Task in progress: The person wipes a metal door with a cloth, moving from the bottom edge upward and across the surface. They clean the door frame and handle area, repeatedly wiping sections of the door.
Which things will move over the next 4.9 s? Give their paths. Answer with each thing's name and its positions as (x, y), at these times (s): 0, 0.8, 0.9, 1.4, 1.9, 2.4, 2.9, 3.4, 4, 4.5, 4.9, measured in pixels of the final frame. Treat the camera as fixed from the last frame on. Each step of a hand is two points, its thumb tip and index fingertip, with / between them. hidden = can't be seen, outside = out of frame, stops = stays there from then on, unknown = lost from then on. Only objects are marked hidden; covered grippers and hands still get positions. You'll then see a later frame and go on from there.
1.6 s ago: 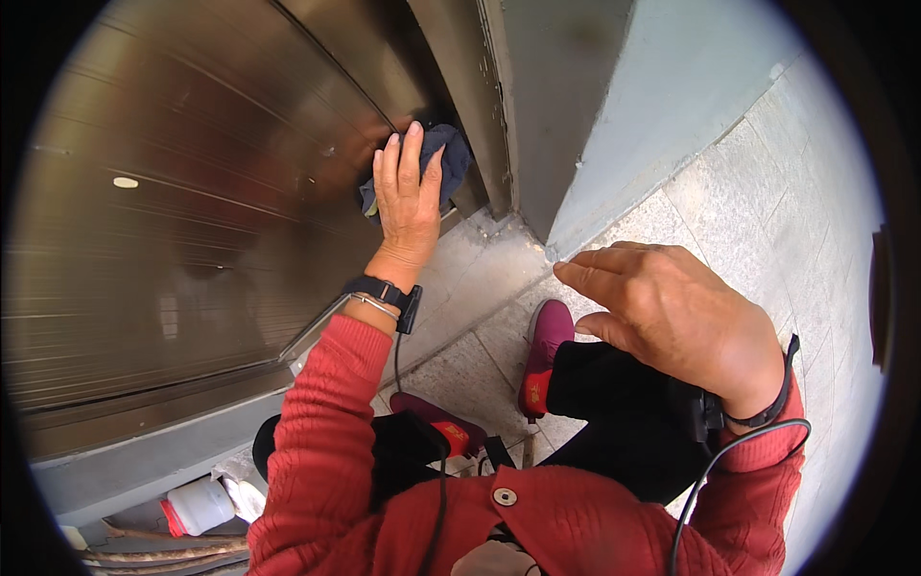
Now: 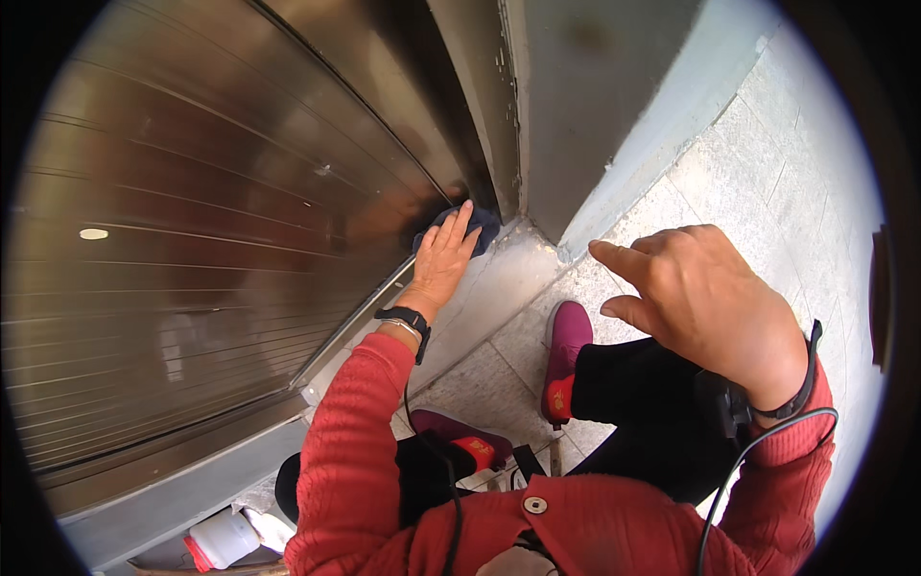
dark blue and green cloth: (463, 232) (476, 262) (475, 269) (476, 232) (448, 266) (458, 256) (465, 250) (463, 227) (464, 216) (472, 236) (465, 242)
left hand: (463, 244)/(481, 224) (467, 271)/(465, 244) (473, 280)/(463, 244) (351, 385)/(345, 334) (315, 383)/(309, 338) (299, 391)/(295, 349) (312, 385)/(312, 348) (314, 390)/(315, 352) (322, 375)/(321, 339) (309, 400)/(306, 363) (268, 425)/(261, 391)
right hand: (620, 305)/(618, 252) (467, 269)/(487, 238) (455, 254)/(471, 237) (484, 207)/(518, 210) (422, 262)/(442, 252) (458, 219)/(469, 220) (479, 211)/(487, 208) (469, 193)/(472, 187) (456, 215)/(476, 180) (445, 240)/(459, 211) (438, 251)/(446, 221)

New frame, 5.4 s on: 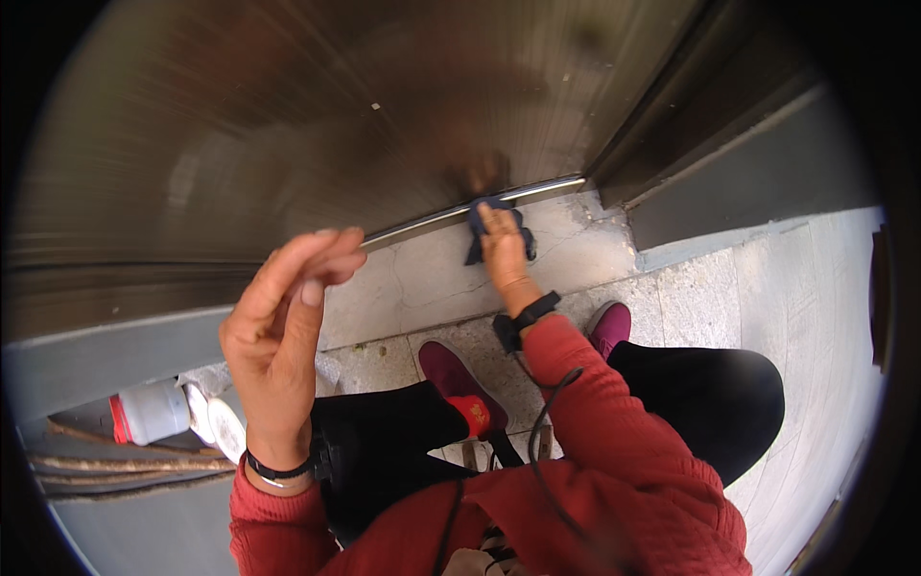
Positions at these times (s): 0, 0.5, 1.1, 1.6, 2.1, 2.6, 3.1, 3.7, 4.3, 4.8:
dark blue and green cloth: (498, 229) (569, 206) (419, 264) (387, 264) (368, 284) (335, 271) (307, 255) (163, 252) (264, 270) (270, 263)
left hand: (318, 279)/(323, 223) (173, 267)/(166, 221) (377, 267)/(344, 219) (322, 263)/(392, 220) (348, 277)/(345, 273) (316, 272)/(318, 280) (286, 246)/(285, 253) (190, 251)/(154, 249) (269, 274)/(242, 277) (277, 265)/(241, 271)
right hand: (484, 233)/(481, 200) (571, 188)/(583, 177) (404, 251)/(400, 240) (370, 239)/(363, 233) (477, 288)/(465, 237) (552, 295)/(535, 267) (554, 312)/(532, 283) (556, 321)/(522, 277) (563, 305)/(533, 268) (574, 312)/(551, 277)

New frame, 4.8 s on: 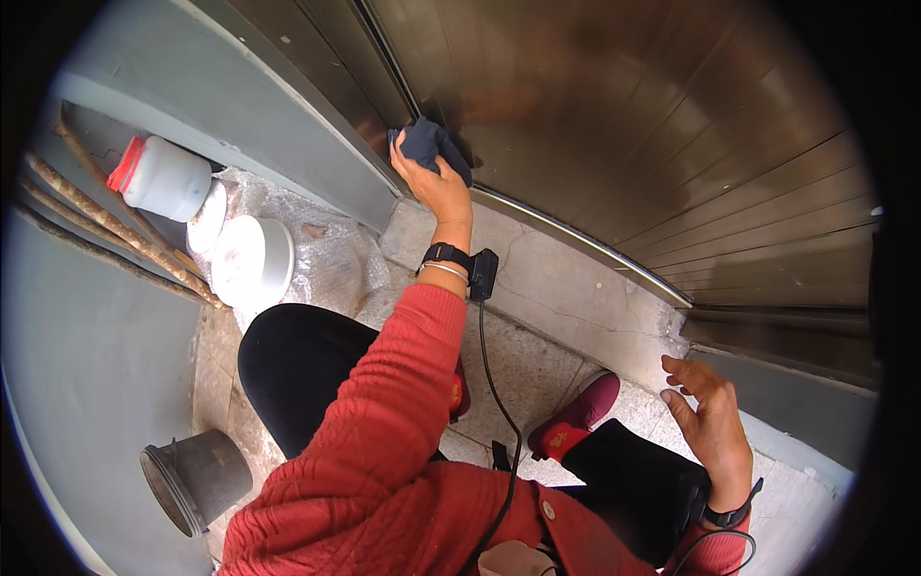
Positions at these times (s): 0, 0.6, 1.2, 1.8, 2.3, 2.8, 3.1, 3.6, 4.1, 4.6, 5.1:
dark blue and green cloth: (430, 148) (431, 187) (618, 268) (515, 220) (477, 205) (670, 304) (607, 269) (545, 233) (648, 285) (548, 222) (547, 218)
left hand: (432, 155)/(400, 130) (421, 178)/(419, 171) (617, 260)/(606, 251) (505, 209)/(502, 197) (466, 192)/(472, 188) (658, 284)/(655, 285) (606, 279)/(606, 271) (537, 211)/(541, 219) (646, 295)/(652, 284) (551, 227)/(561, 216) (524, 199)/(542, 185)
right hand: (665, 397)/(669, 363) (670, 417)/(675, 386) (673, 418)/(679, 389) (672, 416)/(677, 384) (668, 421)/(672, 390) (673, 430)/(679, 395) (667, 425)/(673, 392) (654, 419)/(658, 393) (650, 416)/(653, 384) (651, 397)/(658, 363) (674, 376)/(694, 326)

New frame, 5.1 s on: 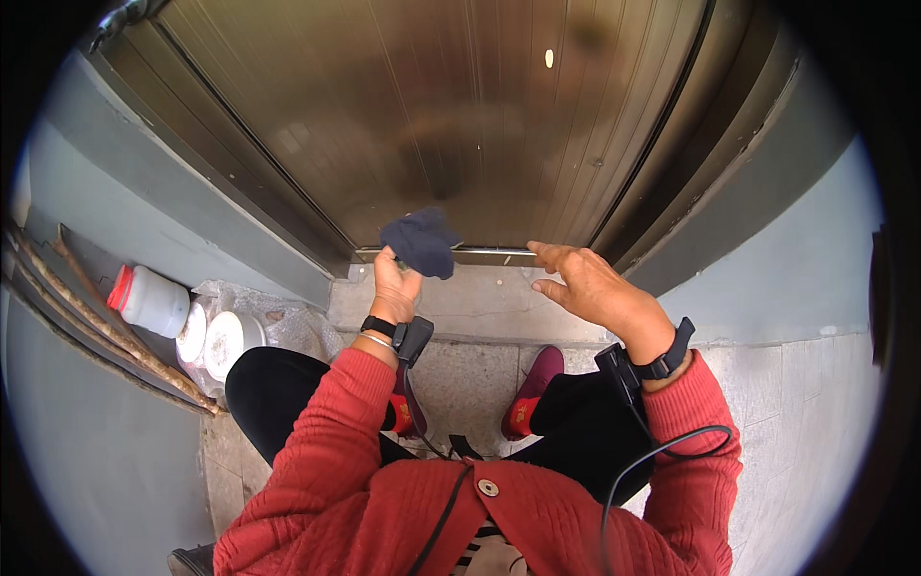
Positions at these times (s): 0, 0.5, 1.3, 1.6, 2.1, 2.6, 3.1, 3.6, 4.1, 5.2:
dark blue and green cloth: (420, 242) (460, 246) (465, 292) (482, 275) (456, 238) (233, 179) hidden (100, 70) hidden (111, 60)
left hand: (398, 235)/(408, 222) (431, 229)/(450, 201) (460, 276)/(448, 225) (419, 255)/(449, 230) (432, 259)/(452, 225) (233, 186)/(212, 177) unknown
right hand: (538, 285)/(535, 245) (510, 251)/(524, 212) (479, 287)/(473, 271) (500, 230)/(480, 234) (488, 189)/(461, 192) (445, 198)/(436, 203) (433, 244)/(428, 243) (438, 293)/(437, 286) (455, 315)/(454, 303) (470, 321)/(469, 311)

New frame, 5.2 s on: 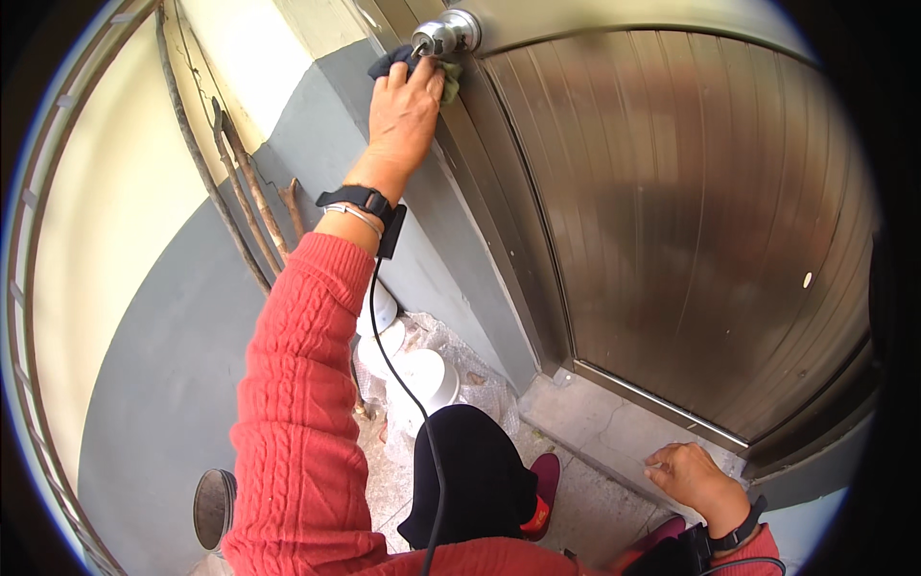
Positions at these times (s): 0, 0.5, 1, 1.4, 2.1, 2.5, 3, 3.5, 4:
dark blue and green cloth: (419, 73) (422, 79) (428, 95) (424, 85) (513, 280) (498, 240) (509, 263) (509, 199) (478, 95)
left hand: (424, 97)/(441, 67) (421, 101)/(443, 73) (431, 124)/(455, 95) (425, 115)/(449, 83) (516, 302)/(530, 280) (499, 258)/(512, 235) (510, 283)/(523, 259) (498, 225)/(503, 177) (486, 126)/(462, 75)
right hand: (649, 476)/(651, 466) (653, 480)/(657, 472) (658, 484)/(662, 478) (659, 483)/(663, 478) (670, 492)/(674, 486) (664, 484)/(667, 480) (672, 494)/(677, 488) stops

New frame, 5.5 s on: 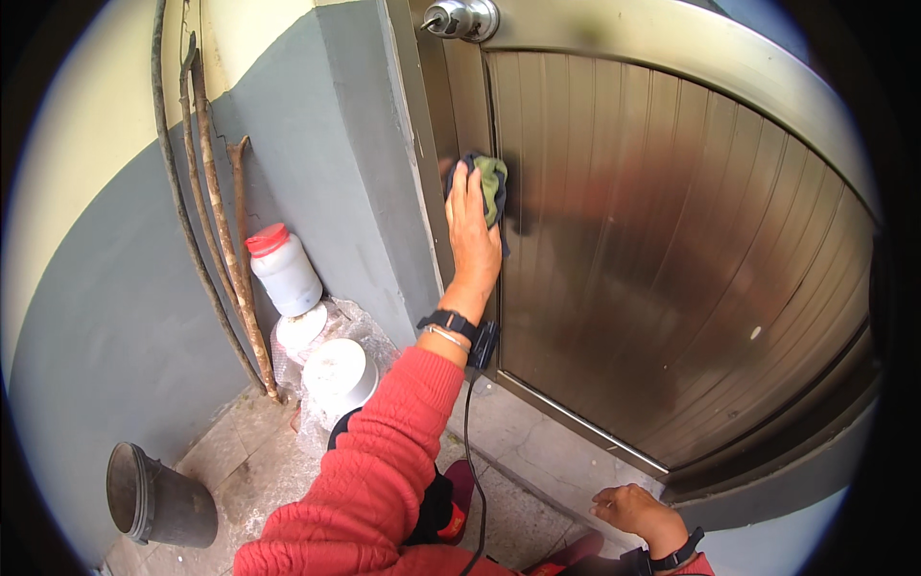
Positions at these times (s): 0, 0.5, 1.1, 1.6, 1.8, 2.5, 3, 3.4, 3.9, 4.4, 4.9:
dark blue and green cloth: (482, 187) (488, 314) (492, 311) (517, 78) (520, 164) outside (512, 90) (514, 90) (598, 19) hidden (668, 51)
left hand: (486, 217)/(476, 167) (501, 336)/(482, 297) (501, 324)/(475, 292) (519, 114)/(519, 56) (514, 197)/(522, 148) (536, 40)/outside (488, 118)/(509, 72) (479, 115)/(505, 67) (594, 77)/outside unknown

